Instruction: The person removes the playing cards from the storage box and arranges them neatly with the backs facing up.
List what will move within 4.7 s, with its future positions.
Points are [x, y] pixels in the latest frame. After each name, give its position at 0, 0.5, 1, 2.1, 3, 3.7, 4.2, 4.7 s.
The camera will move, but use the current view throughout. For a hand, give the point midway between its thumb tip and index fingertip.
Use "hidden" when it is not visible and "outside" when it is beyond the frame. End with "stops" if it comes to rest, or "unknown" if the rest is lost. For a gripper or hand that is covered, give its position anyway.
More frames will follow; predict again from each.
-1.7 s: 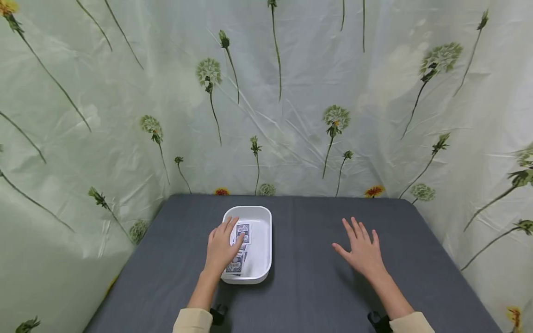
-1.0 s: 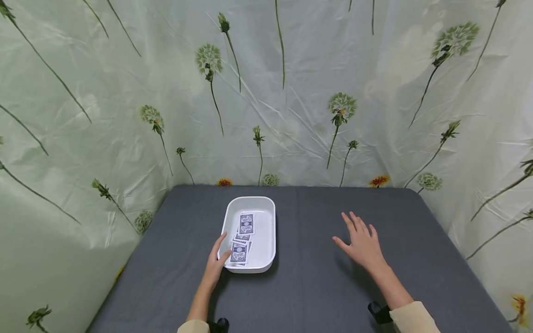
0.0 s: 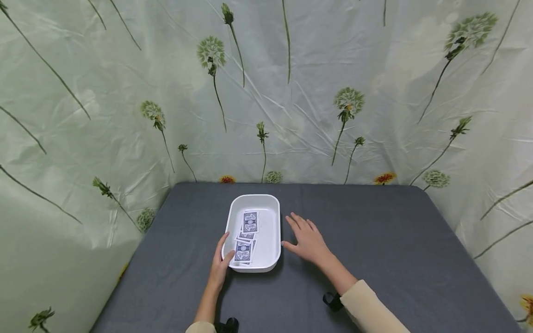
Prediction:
blue-backed playing card: [250, 222] [250, 222] [250, 222] [250, 232] [250, 234] [250, 237] [257, 231] [292, 231]
right hand: [282, 231] [251, 231] [247, 230] [247, 237] [247, 237] [243, 242] [250, 231] [284, 233]

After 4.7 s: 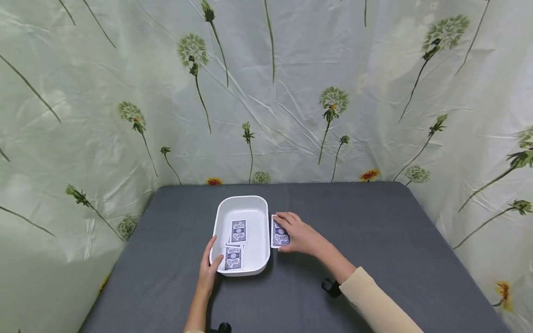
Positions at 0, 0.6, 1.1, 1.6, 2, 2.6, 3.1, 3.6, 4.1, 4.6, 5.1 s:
blue-backed playing card: [281, 232] [294, 250] stops
right hand: [273, 234] [286, 252] [287, 255] [282, 242] [270, 231] [242, 228] [237, 232] [235, 236] stops

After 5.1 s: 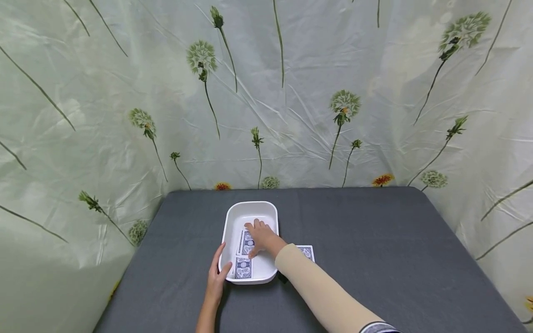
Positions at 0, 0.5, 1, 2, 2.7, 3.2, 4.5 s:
blue-backed playing card: [248, 243] [248, 245] [250, 244] [323, 251] [327, 260] stops
right hand: [244, 243] [241, 249] [243, 246] [316, 254] [320, 262] [318, 254] [238, 241]

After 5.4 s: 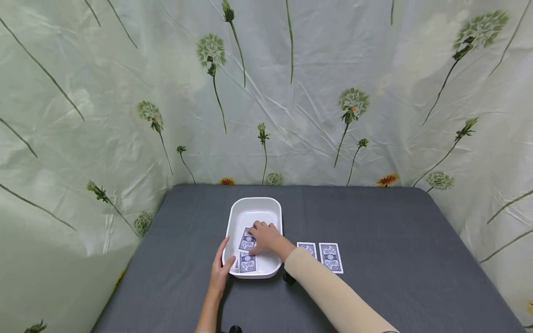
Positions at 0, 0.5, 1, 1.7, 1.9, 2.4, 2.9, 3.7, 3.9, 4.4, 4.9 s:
blue-backed playing card: [248, 240] [249, 240] [249, 242] [253, 245] [256, 244] [263, 237] [317, 236] [354, 257] stops
right hand: [246, 244] [247, 244] [245, 243] [247, 250] [247, 249] [254, 242] [307, 238] [347, 258] [346, 259] [346, 257] [303, 235]

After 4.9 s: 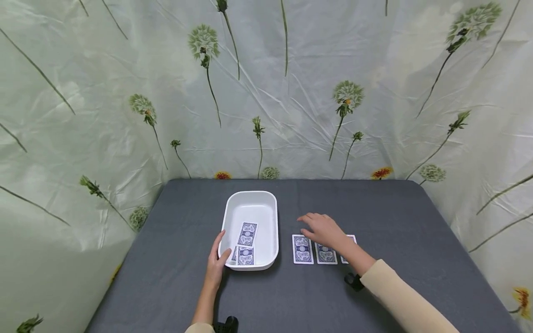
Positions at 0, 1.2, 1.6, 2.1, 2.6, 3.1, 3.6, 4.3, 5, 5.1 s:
blue-backed playing card: [247, 234] [247, 234] [247, 238] [247, 239] [247, 242] [248, 242] [276, 232] [361, 242] [370, 249] [371, 249]
right hand: [297, 228] [239, 240] [241, 241] [243, 241] [239, 244] [239, 247] [266, 237] [355, 243] [366, 253] [366, 253]

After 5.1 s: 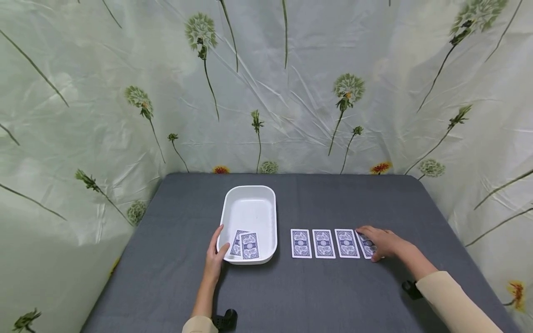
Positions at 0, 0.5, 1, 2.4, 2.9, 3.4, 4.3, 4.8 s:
blue-backed playing card: [250, 246] [250, 246] [250, 246] [249, 246] [249, 247] [248, 247] [257, 237] [311, 225]
right hand: [364, 248] [359, 243] [312, 228] [241, 249] [241, 250] [240, 249] [249, 239] [303, 227]

